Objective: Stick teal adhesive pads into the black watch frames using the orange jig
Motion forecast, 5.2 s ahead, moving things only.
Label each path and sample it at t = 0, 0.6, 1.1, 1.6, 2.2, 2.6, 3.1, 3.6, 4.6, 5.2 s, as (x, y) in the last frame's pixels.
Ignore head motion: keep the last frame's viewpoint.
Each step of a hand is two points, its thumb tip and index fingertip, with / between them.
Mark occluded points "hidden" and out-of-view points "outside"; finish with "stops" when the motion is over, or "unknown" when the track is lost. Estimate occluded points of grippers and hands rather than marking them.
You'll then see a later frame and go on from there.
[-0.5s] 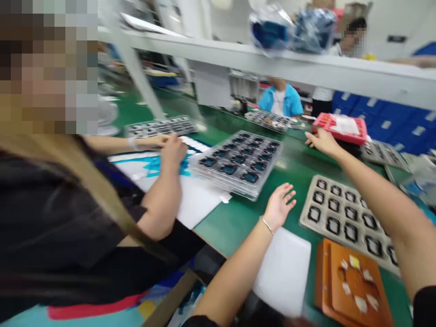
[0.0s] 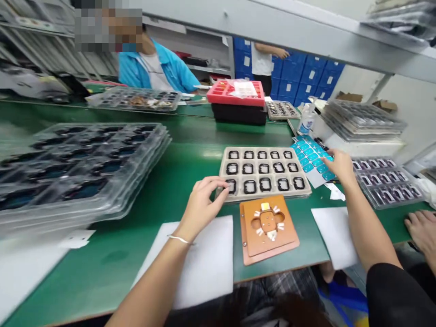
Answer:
sheet of teal adhesive pads: (313, 158) (326, 160) (278, 219) (263, 189) (234, 191) (222, 192) (191, 199) (187, 207) stops
teal adhesive pad: hidden hidden hidden (300, 173) (294, 189) (290, 179) (268, 207) (267, 214) (272, 222) (271, 225)
black watch frame: (298, 183) (298, 183) (298, 183) (298, 183) (298, 183) (298, 183) (298, 183) (298, 183) (298, 185) (278, 208)
left hand: (227, 189)/(227, 189) (234, 191)/(234, 190) (252, 231)/(240, 186) (242, 199)/(234, 185) (283, 194)/(284, 196) (252, 176)/(251, 175) (196, 174)/(182, 163) (254, 200)/(256, 201) (268, 245)/(272, 230) (269, 245)/(272, 230)
right hand: (322, 157)/(325, 153) (319, 159)/(327, 146) (302, 240)/(282, 215) (292, 182)/(303, 165) (284, 194)/(288, 178) (290, 184)/(291, 178) (270, 208)/(267, 200) (269, 213)/(265, 210) (300, 192)/(297, 187) (281, 199)/(278, 201)

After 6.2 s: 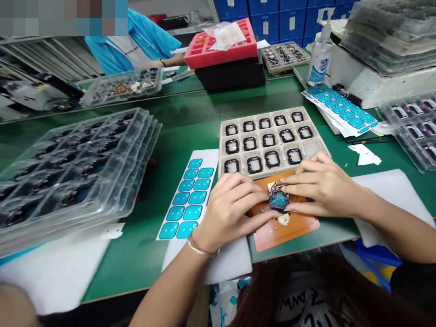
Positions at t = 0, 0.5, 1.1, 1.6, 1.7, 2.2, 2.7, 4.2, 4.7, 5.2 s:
sheet of teal adhesive pads: (188, 194) (188, 194) (188, 194) (188, 194) (188, 194) (188, 194) (199, 193) (187, 190) (187, 198) (187, 198)
teal adhesive pad: (279, 202) (279, 205) (278, 204) (278, 203) (278, 204) (280, 205) (297, 174) hidden (317, 150) (317, 150)
black watch frame: (278, 197) (280, 187) (278, 203) (278, 202) (278, 203) (280, 205) (297, 175) hidden (317, 150) (317, 150)
teal adhesive pad: (205, 173) (205, 173) (205, 173) (205, 173) (205, 173) (205, 173) (207, 171) (209, 167) (279, 200) (281, 207)
black watch frame: (294, 156) (294, 156) (294, 156) (294, 156) (294, 156) (294, 156) (294, 156) (298, 156) (295, 188) (291, 188)
left hand: (276, 209)/(271, 201) (277, 211)/(267, 200) (277, 214)/(272, 191) (279, 216)/(273, 192) (280, 216)/(273, 193) (285, 229)/(284, 189) (210, 168)/(195, 159) (212, 171)/(209, 164) (270, 207)/(282, 211) (278, 227)/(283, 212)
right hand: (284, 207)/(278, 194) (284, 198)/(284, 184) (285, 212)/(284, 204) (285, 213)/(283, 204) (284, 213)/(283, 204) (287, 217)/(280, 197) (308, 189)/(288, 165) (300, 157)/(298, 154) (287, 178)/(285, 180) (293, 177)/(291, 175)

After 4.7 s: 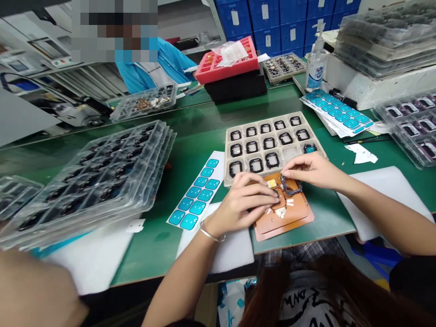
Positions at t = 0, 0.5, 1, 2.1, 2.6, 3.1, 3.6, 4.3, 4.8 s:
teal adhesive pad: (276, 195) (278, 202) (278, 203) (276, 195) (285, 179) (302, 150) hidden hidden (291, 155)
black watch frame: (290, 184) (286, 185) (284, 187) (277, 195) (286, 179) (302, 150) (292, 156) stops
teal adhesive pad: (213, 183) (213, 183) (213, 183) (213, 183) (213, 183) (213, 183) (213, 183) (211, 184) (201, 168)
black watch frame: (272, 160) (272, 160) (272, 160) (272, 160) (272, 160) (272, 160) (272, 160) (278, 159) (299, 148)
left hand: (268, 202)/(279, 204) (274, 220)/(280, 206) (275, 219)/(279, 207) (280, 210)/(276, 184) (272, 206)/(283, 184) (221, 186)/(202, 186) (224, 184)/(209, 185) (223, 185)/(207, 185) (209, 165)/(202, 164)
right hand: (282, 175)/(281, 178) (287, 173)/(286, 173) (290, 193)/(284, 184) (280, 208)/(274, 190) (291, 188)/(278, 167) (294, 156)/(288, 143) (288, 160)/(282, 153) (279, 165)/(276, 159) (303, 138)/(306, 135)

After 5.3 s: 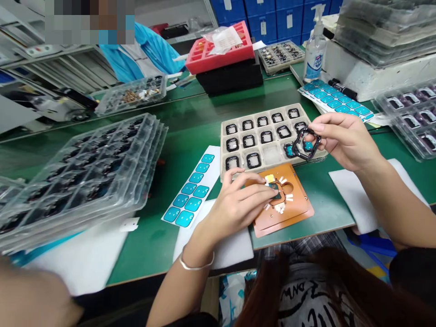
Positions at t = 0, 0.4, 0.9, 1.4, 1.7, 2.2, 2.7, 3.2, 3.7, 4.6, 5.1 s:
black watch frame: (306, 143) (290, 177) (282, 181) (281, 184) (275, 192) (274, 192) (274, 192) (273, 193) (274, 193) (275, 193) (278, 188)
left hand: (268, 198)/(278, 194) (274, 211)/(278, 203) (274, 210)/(278, 202) (274, 209)/(275, 200) (279, 210)/(267, 181) (277, 206)/(269, 181) (277, 205)/(270, 181) (278, 204)/(270, 183) (277, 206)/(270, 182) (276, 208)/(269, 186) (278, 222)/(275, 168)
right hand: (305, 128)/(311, 128) (285, 164)/(287, 168) (286, 195)/(284, 178) (288, 193)/(283, 187) (281, 203)/(279, 194) (280, 203)/(277, 193) (281, 204)/(276, 191) (280, 203)/(275, 190) (280, 204)/(276, 190) (279, 204)/(278, 195) (283, 205)/(274, 173)

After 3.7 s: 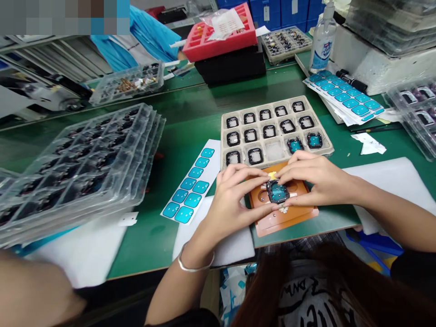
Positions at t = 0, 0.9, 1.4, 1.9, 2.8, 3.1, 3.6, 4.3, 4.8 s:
teal adhesive pad: (277, 192) (278, 191) (282, 187) (297, 152) (310, 176) (286, 173) (268, 210) (270, 203) (275, 198)
black watch frame: (277, 192) (278, 191) (282, 187) (297, 152) (310, 176) (286, 173) (267, 211) (270, 203) (275, 198)
left hand: (280, 205)/(273, 180) (279, 207)/(272, 184) (281, 222)/(280, 165) (216, 173)/(197, 164) (219, 176)/(198, 178) (217, 156)/(206, 148) (271, 226)/(269, 196) (272, 228)/(272, 182) (281, 235)/(271, 175)
right hand: (284, 203)/(279, 189) (282, 204)/(282, 193) (288, 205)/(278, 170) (308, 161)/(287, 144) (327, 193)/(299, 164) (302, 184)/(279, 157) (283, 212)/(257, 193) (282, 211)/(270, 192) (280, 198)/(289, 188)

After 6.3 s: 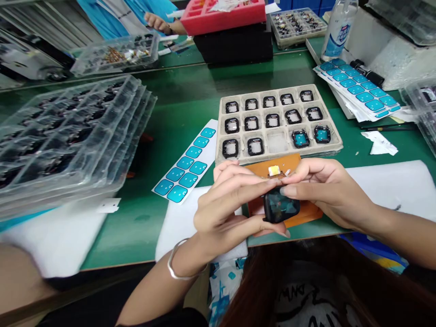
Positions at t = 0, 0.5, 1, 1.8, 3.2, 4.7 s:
teal adhesive pad: (281, 203) (283, 208) (284, 210) (285, 212) (285, 205) (279, 212)
black watch frame: (281, 203) (283, 208) (283, 210) (285, 212) (285, 205) (279, 212)
left hand: (290, 239)/(283, 182) (290, 235)/(286, 186) (287, 234)/(290, 186) (287, 234)/(293, 193) (292, 240)/(289, 180) (287, 255)/(269, 187)
right hand: (282, 191)/(293, 187) (279, 202)/(294, 192) (278, 201)/(294, 195) (278, 207)/(295, 198) (281, 196)/(292, 188) (276, 197)/(288, 196)

